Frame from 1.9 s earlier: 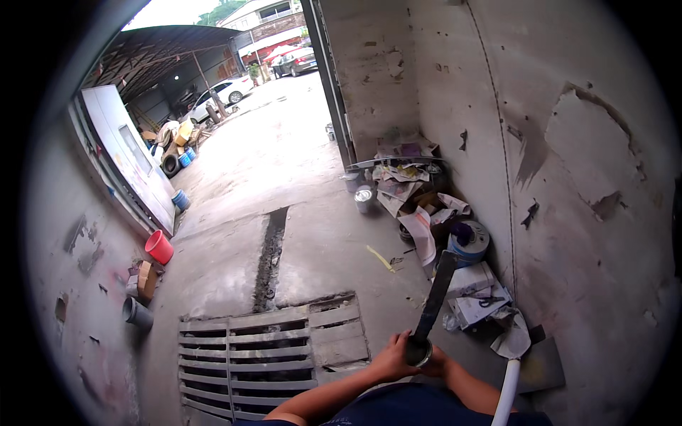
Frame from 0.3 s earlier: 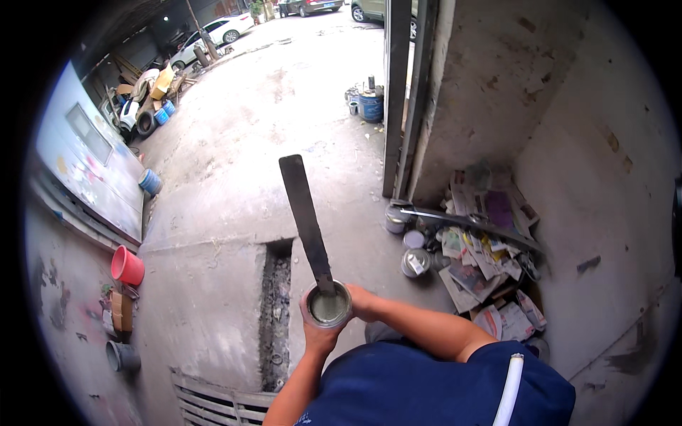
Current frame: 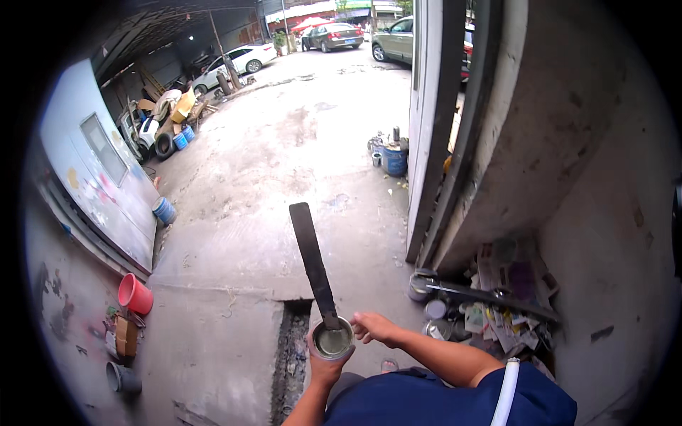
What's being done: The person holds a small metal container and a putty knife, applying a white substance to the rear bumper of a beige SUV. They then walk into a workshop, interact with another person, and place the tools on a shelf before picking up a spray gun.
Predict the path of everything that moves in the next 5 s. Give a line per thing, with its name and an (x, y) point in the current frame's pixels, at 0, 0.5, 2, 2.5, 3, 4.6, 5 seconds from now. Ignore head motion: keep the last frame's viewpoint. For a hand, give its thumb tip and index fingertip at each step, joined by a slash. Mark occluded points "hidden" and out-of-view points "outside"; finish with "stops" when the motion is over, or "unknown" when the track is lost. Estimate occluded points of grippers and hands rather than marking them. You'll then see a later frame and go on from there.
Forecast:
small metal paint can: (331, 339) (280, 226) (309, 114) (325, 96) (333, 83) (374, 63) (388, 58)
long flat metal stirring blade: (313, 264) (280, 177) (318, 98) (330, 76) (337, 62) (378, 51) (388, 47)
left hand: (356, 348)/(324, 324) (295, 233)/(275, 216) (313, 117)/(308, 112) (328, 98)/(325, 95) (335, 85)/(333, 81) (375, 64)/(376, 62) (390, 59)/(391, 57)
right hand: (356, 314)/(350, 325) (355, 226)/(361, 238) (342, 102)/(341, 107) (330, 77)/(332, 78) (335, 64)/(337, 64) (377, 52)/(378, 53) (388, 48)/(390, 48)

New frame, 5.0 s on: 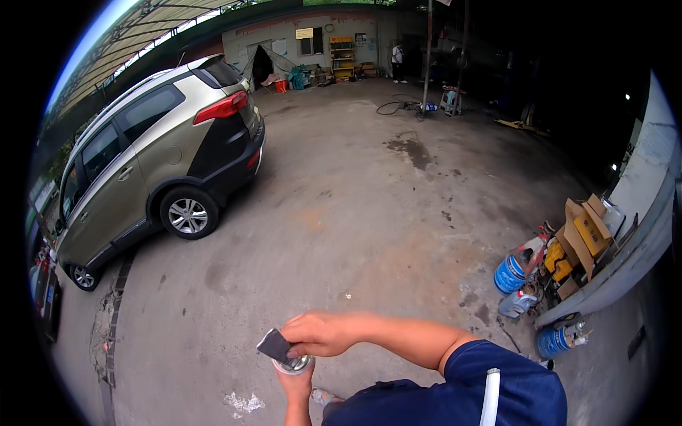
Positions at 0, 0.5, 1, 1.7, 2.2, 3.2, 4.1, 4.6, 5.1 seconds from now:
small metal paint can: (293, 363) (230, 267) (206, 211) (195, 170) (197, 156) (192, 136) (189, 130) stops
long flat metal stirring blade: (278, 348) (217, 211) (199, 173) (192, 135) (192, 128) (199, 115) stops
left hand: (315, 359)/(286, 342) (242, 272)/(230, 259) (214, 213)/(206, 206) (200, 171)/(195, 166) (201, 157)/(197, 153) (196, 136)/(191, 135) (192, 129)/(186, 129) unknown
right hand: (289, 352)/(292, 342) (216, 221)/(219, 218) (199, 178)/(203, 176) (190, 141)/(192, 140) (191, 132)/(194, 131) (198, 115)/(200, 115) (208, 106)/(208, 107) stops

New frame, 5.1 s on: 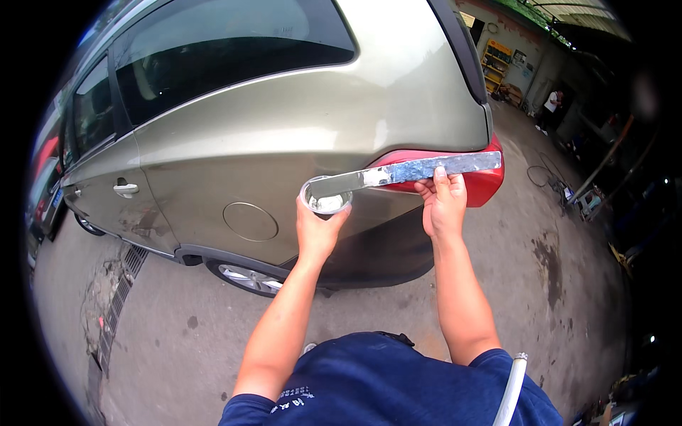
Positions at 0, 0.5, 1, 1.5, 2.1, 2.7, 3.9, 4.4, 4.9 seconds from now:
small metal paint can: (326, 199) (368, 249) (387, 247) (385, 241) (389, 238) (405, 248) (403, 244) (392, 239) (391, 234)
long flat metal stirring blade: (405, 171) (423, 207) (445, 202) (446, 199) (442, 198) (454, 209) (464, 193) (449, 199) (442, 196)
left hand: (347, 208)/(317, 188) (385, 258)/(358, 235) (403, 251)/(373, 238) (402, 246)/(372, 234) (405, 245)/(374, 233) (419, 255)/(393, 238) (422, 239)/(390, 242) (410, 241)/(376, 236) (406, 241)/(375, 227)
right hand: (441, 167)/(438, 168) (417, 215)/(418, 209) (460, 193)/(458, 191) (465, 190)/(463, 189) (466, 186)/(464, 187) (454, 214)/(452, 208) (473, 186)/(468, 182) (468, 187)/(464, 185) (466, 184)/(463, 184)

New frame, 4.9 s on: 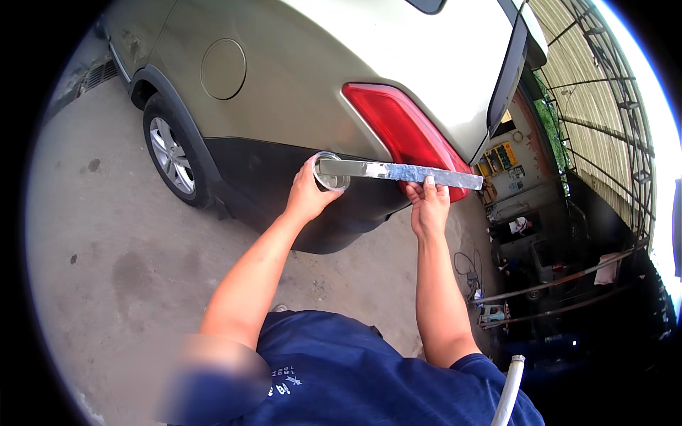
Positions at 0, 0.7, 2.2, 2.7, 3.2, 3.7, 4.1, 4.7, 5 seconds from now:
small metal paint can: (330, 173) (332, 173) (339, 169) (340, 187) (408, 194) (431, 148) (421, 135) (401, 153) (346, 171)
long flat metal stirring blade: (401, 173) (403, 172) (414, 167) (426, 187) (482, 187) (493, 153) (479, 146) (480, 151) (428, 135)
left hand: (339, 190)/(321, 155) (338, 190)/(322, 156) (349, 186)/(325, 155) (351, 205)/(334, 170) (417, 219)/(407, 179) (438, 171)/(431, 139) (429, 157)/(419, 125) (407, 176)/(391, 135) (354, 194)/(341, 153)
right hand: (430, 176)/(427, 175) (432, 177)/(429, 174) (442, 172)/(439, 171) (440, 187)/(438, 183) (483, 188)/(479, 185) (511, 158)/(506, 157) (503, 156)/(499, 155) (504, 153)/(501, 151) (430, 138)/(430, 131)

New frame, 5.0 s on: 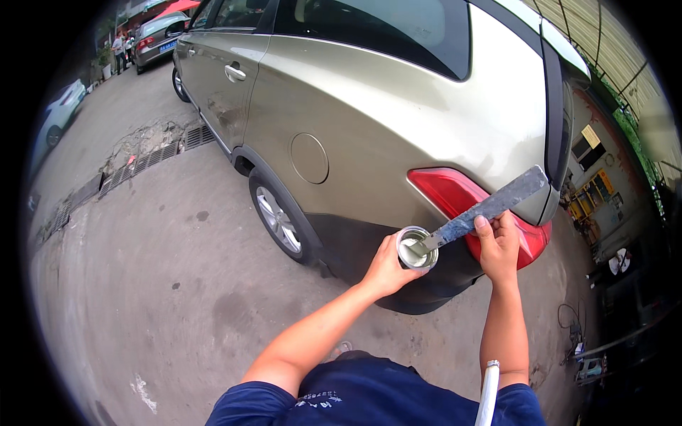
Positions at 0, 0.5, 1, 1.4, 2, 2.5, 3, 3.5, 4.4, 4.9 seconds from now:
small metal paint can: (417, 249) (329, 231) (248, 176) (239, 139) (245, 105) (251, 87) (255, 88) (245, 96) (227, 110) (206, 139)
long flat metal stirring blade: (480, 213) (361, 176) (267, 117) (263, 85) (274, 72) (281, 81) (289, 93) (290, 92) (262, 103) (228, 119)
left hand: (423, 269)/(412, 233) (340, 248)/(327, 215) (253, 189)/(249, 165) (243, 150)/(240, 130) (243, 113)/(250, 98) (248, 93)/(256, 81) (253, 93)/(260, 82) unknown
right hand: (480, 216)/(481, 209) (357, 184)/(362, 178) (261, 125)/(269, 123) (257, 91)/(264, 91) (275, 68)/(280, 71) (290, 72)/(293, 75) (298, 91)/(299, 93) (299, 88)/(301, 90) (275, 96)/(277, 99) (231, 115)/(239, 117)

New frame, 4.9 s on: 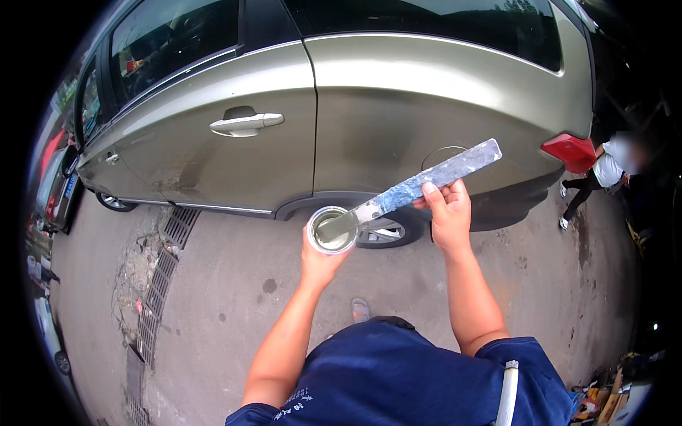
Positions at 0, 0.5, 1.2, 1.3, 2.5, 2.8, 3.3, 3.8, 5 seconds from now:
small metal paint can: (332, 230) (385, 295) (500, 337) (508, 336) (522, 415) outside outside outside hidden
long flat metal stirring blade: (410, 191) (441, 295) (548, 353) (562, 358) outside outside hidden hidden hidden
left hand: (351, 245)/(321, 219) (396, 314)/(383, 278) (506, 352)/(511, 324) (509, 353)/(515, 325) (510, 425)/(529, 411) outside outside outside unknown
right hand: (424, 185)/(425, 180) (431, 308)/(448, 309) (553, 361)/(561, 357) (556, 364)/(564, 360) outside outside unknown

